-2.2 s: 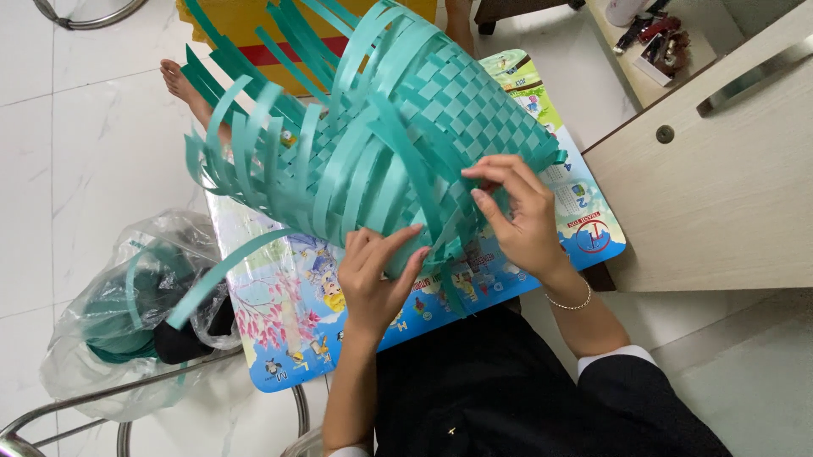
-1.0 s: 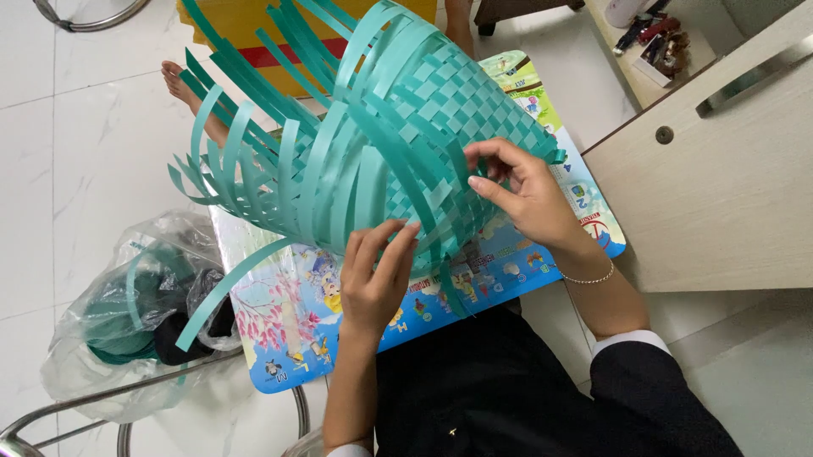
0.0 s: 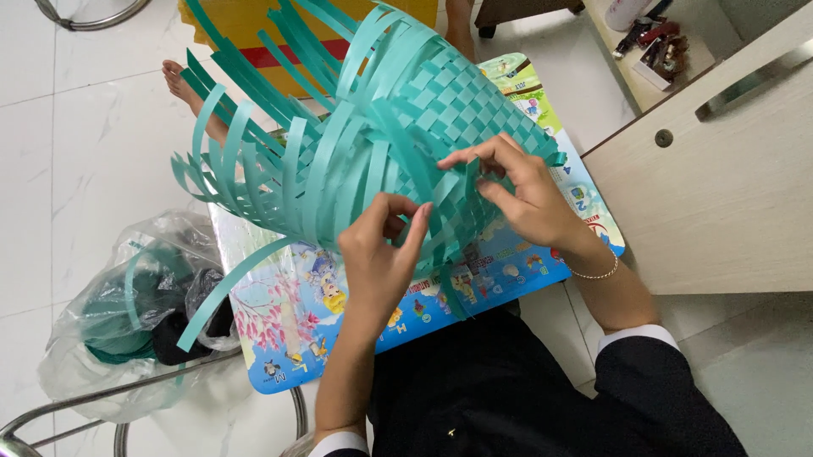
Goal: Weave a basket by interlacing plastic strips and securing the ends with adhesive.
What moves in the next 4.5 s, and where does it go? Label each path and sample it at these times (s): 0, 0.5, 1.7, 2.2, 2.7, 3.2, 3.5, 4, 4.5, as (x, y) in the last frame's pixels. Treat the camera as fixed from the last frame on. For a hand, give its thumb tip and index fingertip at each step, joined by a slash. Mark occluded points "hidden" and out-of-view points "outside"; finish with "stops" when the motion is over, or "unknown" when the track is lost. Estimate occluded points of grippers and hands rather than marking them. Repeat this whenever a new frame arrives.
left hand: (427, 207)/(419, 214) (426, 192)/(414, 193) (413, 199)/(418, 200) (422, 214)/(430, 207) (395, 219)/(421, 210) (360, 237)/(360, 203) (397, 233)/(393, 200) (408, 209)/(418, 196) (401, 222)/(404, 213)
right hand: (476, 178)/(462, 175) (469, 181)/(459, 174) (443, 201)/(446, 155) (462, 195)/(449, 161) (458, 198)/(445, 163) (449, 203)/(442, 171) (446, 206)/(438, 172) (442, 217)/(439, 186) (439, 219)/(433, 213)

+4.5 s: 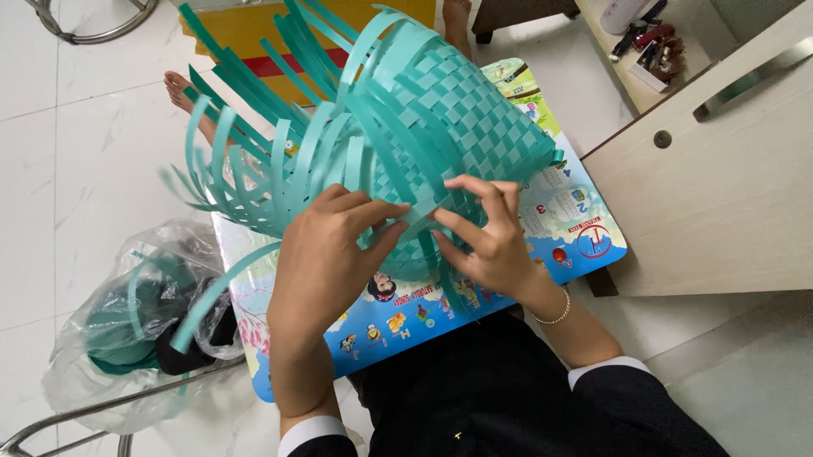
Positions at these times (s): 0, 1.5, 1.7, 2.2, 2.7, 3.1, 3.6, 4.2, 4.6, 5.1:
left hand: (396, 227)/(399, 218) (422, 216)/(420, 211) (416, 220)/(419, 219) (427, 218)/(425, 213) (436, 244)/(440, 222) (432, 214)/(454, 191) (466, 268)/(473, 198) (462, 204)/(480, 163) (479, 184)/(486, 155) (459, 171)/(476, 165)
right hand: (435, 224)/(429, 218) (468, 190)/(464, 158) (464, 188)/(452, 164) (454, 190)/(447, 185) (469, 171)/(468, 173) (496, 151)/(510, 143) (505, 147)/(522, 131) (504, 147)/(515, 131) (499, 147)/(513, 136) (477, 199)/(475, 160)

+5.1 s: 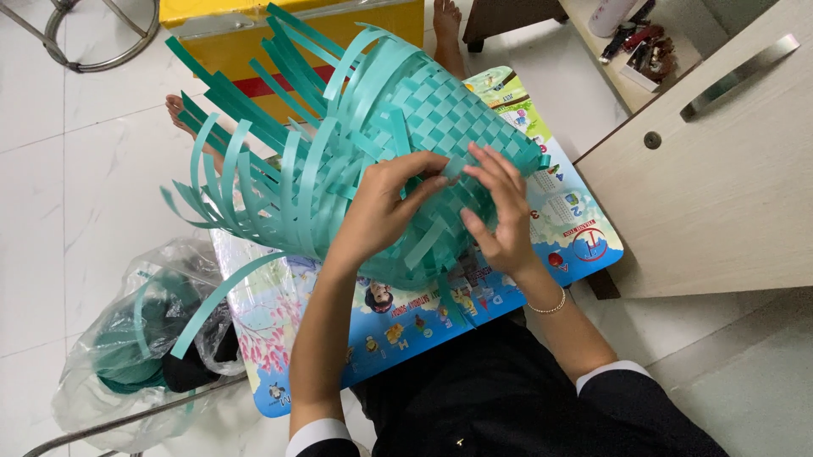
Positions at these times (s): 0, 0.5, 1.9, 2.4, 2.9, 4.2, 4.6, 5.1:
teal woven plastic basket: (373, 159) (376, 156) (360, 169) (356, 161) (345, 140) (342, 166) (320, 166) (333, 142)
left hand: (443, 180)/(459, 174) (440, 166)/(451, 162) (398, 333)/(382, 315) (371, 269)/(374, 256) (355, 223)/(366, 197) (237, 243)/(259, 241) (273, 249)/(284, 239) (339, 193)/(339, 176)
right hand: (464, 206)/(461, 168) (430, 246)/(450, 175) (442, 251)/(444, 195) (407, 284)/(394, 266) (441, 201)/(433, 182) (387, 257)/(386, 250) (451, 184)/(449, 172) (441, 131)/(433, 123)

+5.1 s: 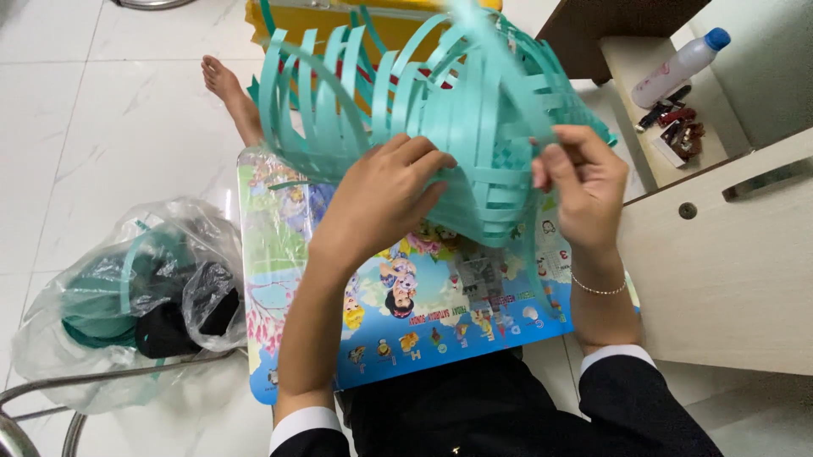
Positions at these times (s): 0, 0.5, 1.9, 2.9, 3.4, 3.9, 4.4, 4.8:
teal woven plastic basket: (445, 133) (454, 125) (464, 94) (472, 176) (466, 172) (457, 165) (446, 156) (447, 157)
left hand: (441, 183)/(446, 167) (451, 161)/(461, 106) (330, 126)/(285, 65) (456, 269)/(418, 188) (458, 267)/(407, 199) (444, 256)/(399, 210) (412, 239)/(373, 205) (417, 240)/(369, 207)
right hand: (549, 149)/(538, 140) (528, 149)/(516, 133) (733, 72)/(746, 48) (722, 85)/(719, 65) (722, 91)/(730, 60) (668, 93)/(674, 71) (550, 149)/(546, 141) (538, 214)/(539, 184)

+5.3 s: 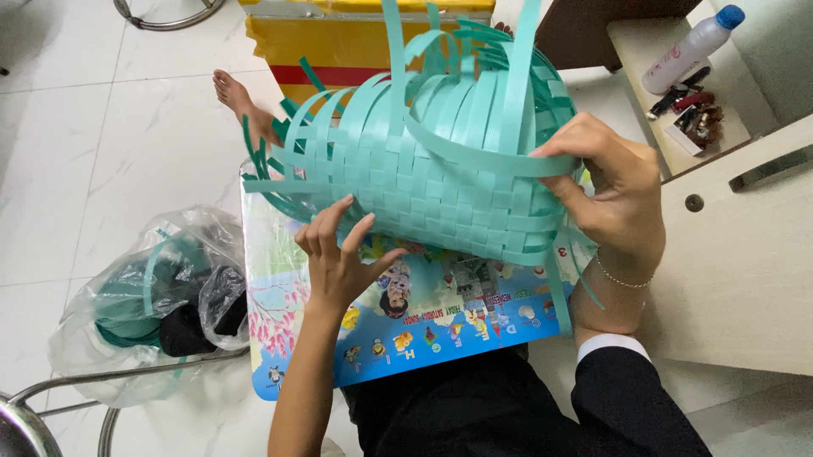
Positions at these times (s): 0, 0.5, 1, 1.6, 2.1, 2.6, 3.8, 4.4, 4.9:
teal woven plastic basket: (426, 155) (420, 167) (423, 170) (432, 163) (431, 164) (434, 168) (443, 173) stops
left hand: (407, 245)/(371, 218) (418, 255)/(382, 225) (420, 258)/(385, 224) (468, 202)/(450, 170) (488, 188)/(466, 137) (495, 193)/(483, 139) (497, 199)/(490, 177) (508, 215)/(512, 204) (505, 219)/(515, 214)
right hand: (533, 167)/(539, 155) (617, 130)/(594, 142) (752, 117)/(674, 133) (676, 123)/(656, 124) (664, 128)/(659, 110) (622, 147)/(619, 153) (579, 149)/(575, 145) (559, 126)/(552, 124) (533, 174)/(534, 187)

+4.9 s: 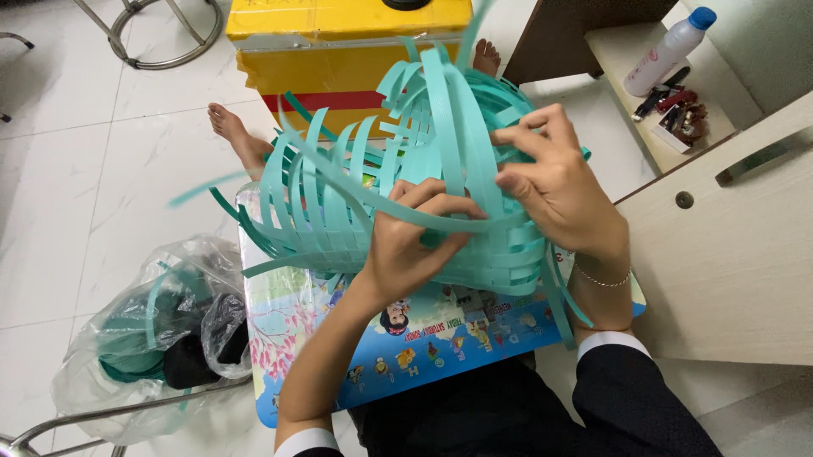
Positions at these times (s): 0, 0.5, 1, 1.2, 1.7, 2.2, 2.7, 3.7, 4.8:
left hand: (476, 221)/(484, 215) (469, 211)/(475, 205) (471, 217)/(467, 202) (469, 219)/(440, 181) (469, 219)/(414, 177) (469, 215)/(423, 186) (463, 210)/(436, 187) (439, 197)/(433, 193) (444, 199)/(433, 198)
right hand: (497, 178)/(505, 191) (510, 190)/(489, 149) (488, 223)/(486, 196) (486, 199)/(484, 177) (477, 183)/(482, 162) (480, 173)/(488, 168) (474, 215)/(470, 192) (478, 201)/(470, 204) (466, 226)/(502, 225)

